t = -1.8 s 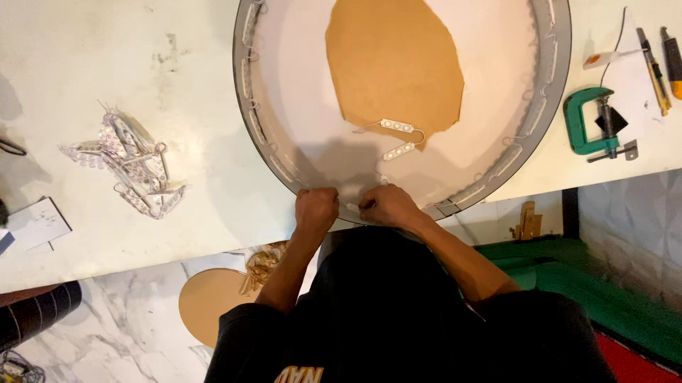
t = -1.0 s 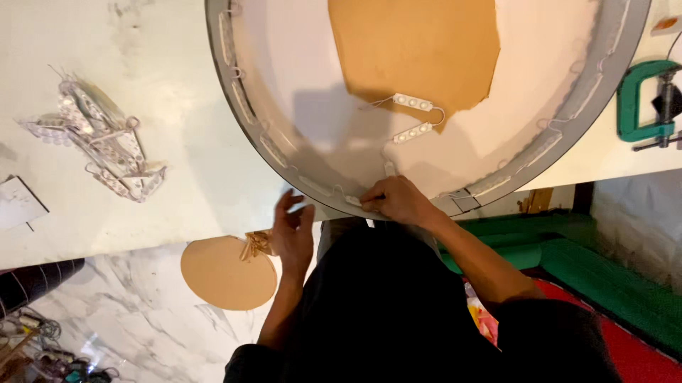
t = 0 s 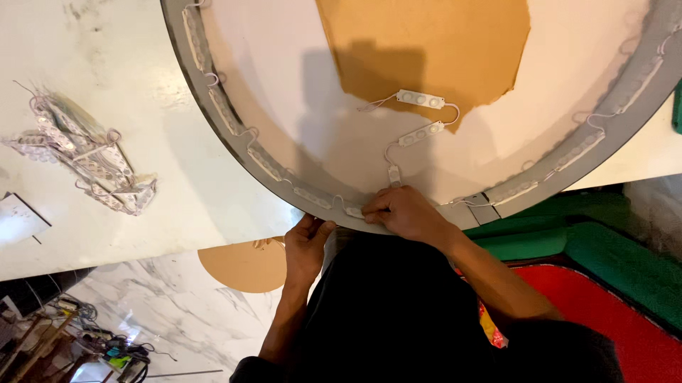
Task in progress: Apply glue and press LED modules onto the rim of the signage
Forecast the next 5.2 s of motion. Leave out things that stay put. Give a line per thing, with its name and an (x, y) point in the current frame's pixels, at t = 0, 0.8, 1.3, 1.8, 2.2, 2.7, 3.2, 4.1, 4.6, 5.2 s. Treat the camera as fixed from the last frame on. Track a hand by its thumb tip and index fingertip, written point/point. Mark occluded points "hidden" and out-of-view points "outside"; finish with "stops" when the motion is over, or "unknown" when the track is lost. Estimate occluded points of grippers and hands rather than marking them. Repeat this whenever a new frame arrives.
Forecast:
round signage with grey rim: (424, 96) (424, 96) (424, 96) (424, 96) (424, 96) (424, 96) (424, 96) (424, 96) (424, 96) (438, 96)
left hand: (332, 222)/(320, 203) (330, 228)/(324, 212) (328, 228)/(323, 214) (331, 225)/(326, 210) (328, 228)/(323, 213) (326, 226)/(324, 214) (329, 224)/(325, 210) (330, 222)/(323, 210) (336, 221)/(319, 203) (336, 216)/(297, 195)
right hand: (363, 213)/(357, 212) (359, 212)/(355, 212) (360, 213)/(355, 212) (359, 212)/(355, 212) (361, 211)/(354, 212) (360, 213)/(354, 212) (356, 250)/(359, 213) (359, 217)/(365, 222) (358, 218)/(362, 222) (406, 196)/(404, 198)

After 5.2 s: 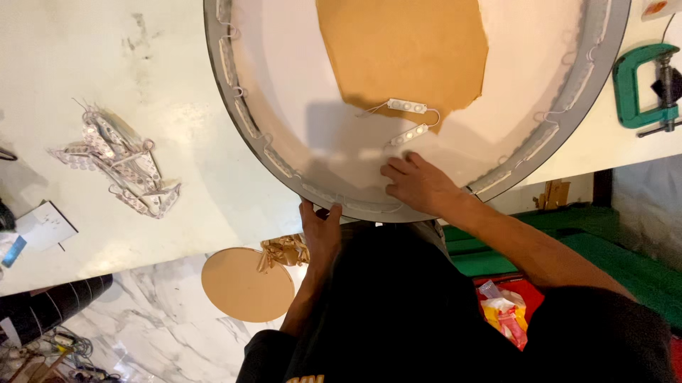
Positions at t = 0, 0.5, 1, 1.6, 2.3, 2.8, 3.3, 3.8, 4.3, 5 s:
round signage with grey rim: (415, 90) (401, 80) (391, 77) (381, 95) stops
short white LED module string: (408, 136) (420, 155) (403, 159) (383, 162) (383, 179) (374, 193) (373, 204) (391, 174) (431, 176) (428, 178)
left hand: (337, 207)/(303, 192) (308, 200)/(289, 179) (285, 187)/(252, 167) (373, 202)/(369, 177) (368, 205)/(370, 193) (352, 202)/(356, 197) (308, 275)/(305, 271) (333, 205)/(334, 197) (335, 198)/(335, 196) (334, 198)/(336, 197)
right hand: (398, 187)/(396, 188) (399, 200)/(394, 196) (383, 203)/(377, 193) (370, 198)/(375, 190) (371, 208)/(369, 202) (377, 204)/(374, 198) (370, 209)/(376, 202) (363, 195)/(367, 190) (375, 210)/(377, 207) (367, 219)/(364, 207)

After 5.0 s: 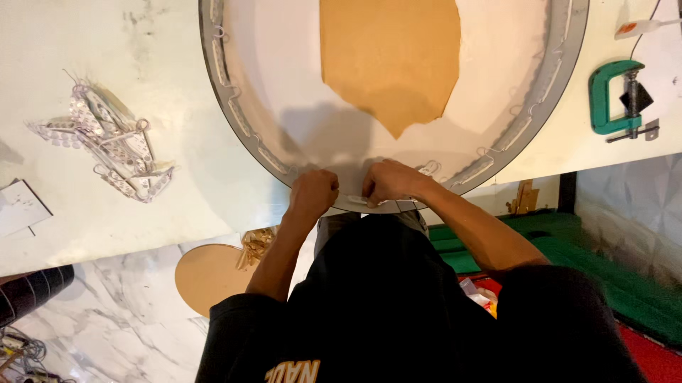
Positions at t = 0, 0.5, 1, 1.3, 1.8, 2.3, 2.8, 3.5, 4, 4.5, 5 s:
left hand: (331, 188)/(333, 188) (332, 189)/(338, 187) (334, 188)/(338, 187) (335, 189)/(338, 188) (336, 188)/(339, 187) (324, 169)/(331, 157) (337, 225)/(336, 224) (351, 205)/(341, 216) stops

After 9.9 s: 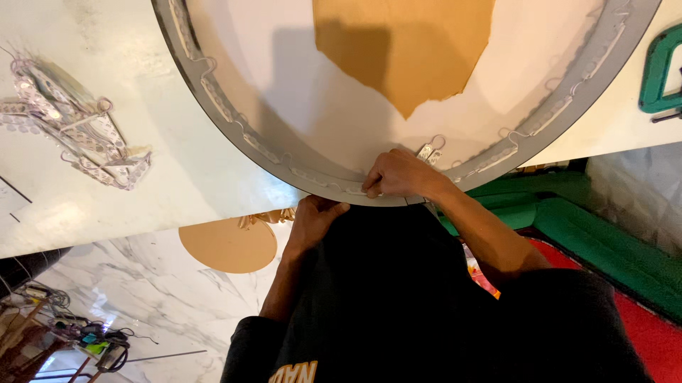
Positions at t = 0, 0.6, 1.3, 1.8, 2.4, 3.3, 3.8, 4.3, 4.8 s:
short white LED module string: (427, 154) (427, 154) (426, 154) (426, 155) (422, 165) (421, 171) (426, 176) (415, 159) (412, 148)
left hand: (356, 201)/(348, 202) (355, 201)/(350, 205) (357, 201)/(349, 200) (354, 203)/(347, 204) (357, 202)/(348, 207) (362, 195)/(368, 196) (394, 205)/(389, 179) (399, 181)/(397, 179) (397, 172)/(391, 175)
right hand: (363, 195)/(360, 189) (364, 195)/(362, 190) (364, 195)/(361, 190) (365, 196)/(364, 190) (363, 197)/(368, 198) (431, 172)/(417, 160) (431, 179)/(429, 169) (443, 146)/(438, 139) (447, 135)/(444, 127)

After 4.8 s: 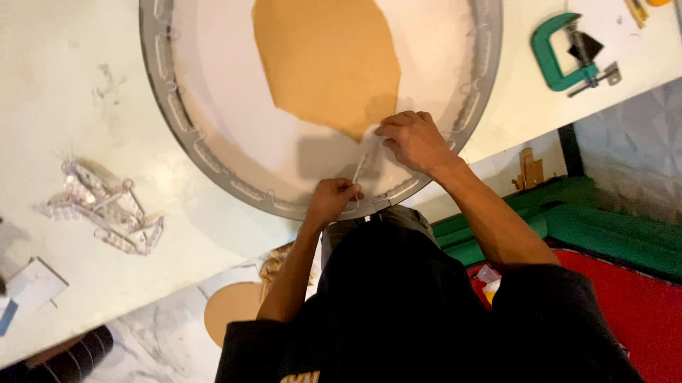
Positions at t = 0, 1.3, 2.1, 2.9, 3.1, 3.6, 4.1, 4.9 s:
short white LED module string: (364, 162) (365, 157) (376, 159) (379, 153) (377, 153) (377, 160) (384, 170) (376, 205)
slim yellow and black utility knife: hidden outside outside outside outside (637, 31) (413, 198) (402, 183)
left hand: (360, 187)/(358, 192) (360, 209)/(353, 207) (367, 198)/(362, 192) (371, 192)/(370, 193) (371, 191)/(370, 195) (367, 184)/(367, 196) (378, 188)/(371, 181) (364, 223)/(368, 205)
right hand: (385, 142)/(381, 137) (358, 224)/(356, 192) (374, 221)/(363, 194) outside outside (620, 66)/(624, 57) (417, 211)/(413, 194) (393, 194)/(405, 189)

